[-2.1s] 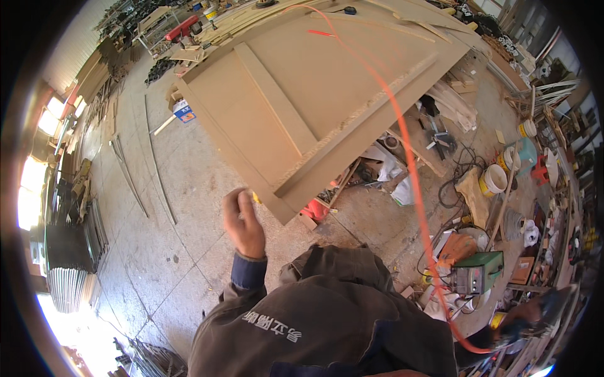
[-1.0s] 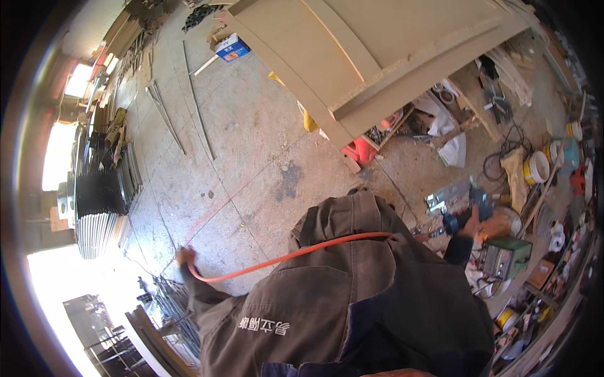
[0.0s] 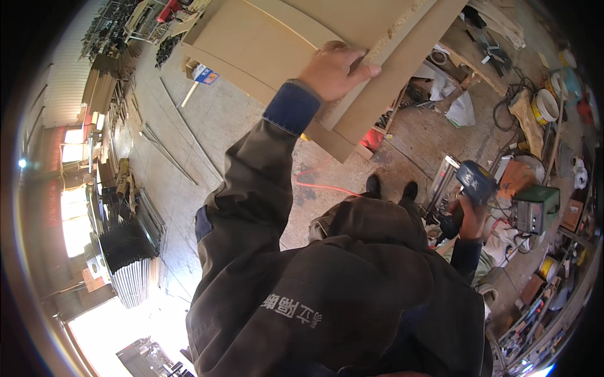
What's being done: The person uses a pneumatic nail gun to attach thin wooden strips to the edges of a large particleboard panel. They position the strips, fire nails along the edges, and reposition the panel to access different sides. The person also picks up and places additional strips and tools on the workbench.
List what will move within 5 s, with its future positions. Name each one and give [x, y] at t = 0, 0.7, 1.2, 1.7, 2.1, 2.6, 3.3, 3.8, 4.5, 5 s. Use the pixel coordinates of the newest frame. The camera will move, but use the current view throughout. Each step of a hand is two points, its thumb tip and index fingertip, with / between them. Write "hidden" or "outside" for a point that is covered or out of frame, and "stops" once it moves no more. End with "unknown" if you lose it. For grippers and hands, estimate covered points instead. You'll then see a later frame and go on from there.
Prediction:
blue pneumatic nail gun: [466, 187] [469, 187] [472, 176] [473, 173] [473, 175] [466, 171] [469, 174] [464, 171] [468, 177] [474, 185]
smooth tan wooden strip: [294, 21] [294, 19] [261, 58] [261, 58] [259, 64] [256, 69] [253, 74] [270, 77] stops
long rough-edged particleboard strip: [396, 36] [404, 40] [404, 40] [404, 40] [404, 40] [404, 40] [404, 40] [404, 36] [398, 46] [388, 52]
left hand: [374, 72]/[361, 51] [331, 63]/[346, 37] [315, 100]/[318, 71] [318, 98]/[328, 72] [308, 105]/[320, 76] [301, 108]/[313, 76] [307, 106]/[308, 74] [370, 91]/[356, 76] [365, 89]/[359, 75] [361, 87]/[351, 75]
right hand: [464, 194]/[462, 191] [467, 189]/[464, 190] [468, 179]/[465, 180] [468, 175]/[466, 175] [468, 176]/[466, 176] [462, 174]/[461, 173] [464, 175]/[462, 174] [458, 174]/[458, 174] [462, 178]/[460, 177] [468, 187]/[466, 185]

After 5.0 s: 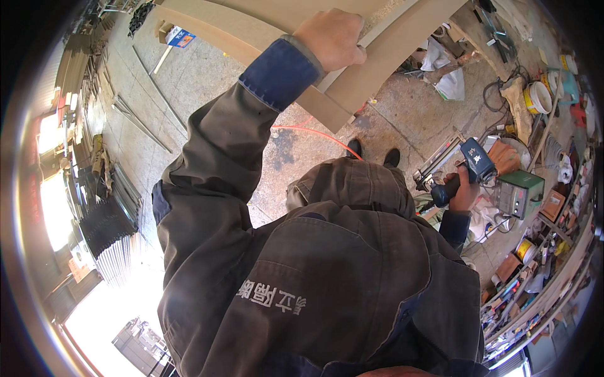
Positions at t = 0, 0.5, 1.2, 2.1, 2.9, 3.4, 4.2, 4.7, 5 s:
blue pneumatic nail gun: [467, 165] [465, 168] [472, 158] [462, 153] [452, 155] [418, 129] [338, 123] stops
long rough-edged particleboard strip: [392, 16] [381, 22] [378, 22] [369, 29] [397, 34] [382, 33] [374, 30] [378, 24] [378, 24]
left hand: [360, 49]/[350, 34] [361, 43]/[350, 32] [363, 49]/[346, 35] [363, 40]/[349, 31] [399, 41]/[382, 34] [386, 45]/[361, 39] [375, 37]/[344, 39] [367, 36]/[339, 38] [367, 36]/[340, 38]
right hand: [462, 166]/[458, 164] [462, 169]/[457, 167] [473, 163]/[467, 152] [465, 158]/[458, 149] [458, 160]/[450, 148] [432, 139]/[411, 126] [347, 116]/[323, 111] stops

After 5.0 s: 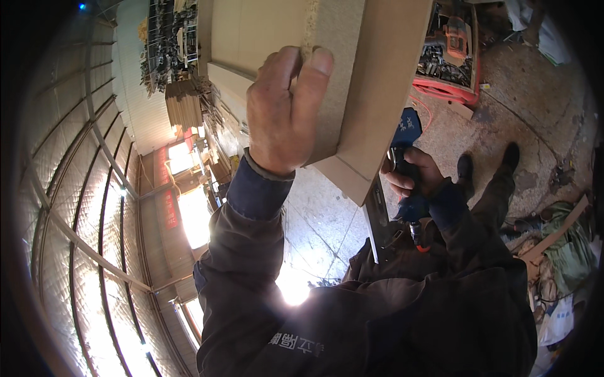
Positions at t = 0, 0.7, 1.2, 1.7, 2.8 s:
blue pneumatic nail gun: [401, 157] [401, 153] [517, 101] [537, 38] [509, 3]
long rough-edged particleboard strip: [336, 24] outside outside hidden hidden
left hand: [324, 60]/[300, 84] [323, 71]/[308, 81] [357, 19]/[323, 24] unknown
right hand: [410, 152]/[381, 153] [413, 153]/[388, 152] [540, 113]/[515, 96] unknown

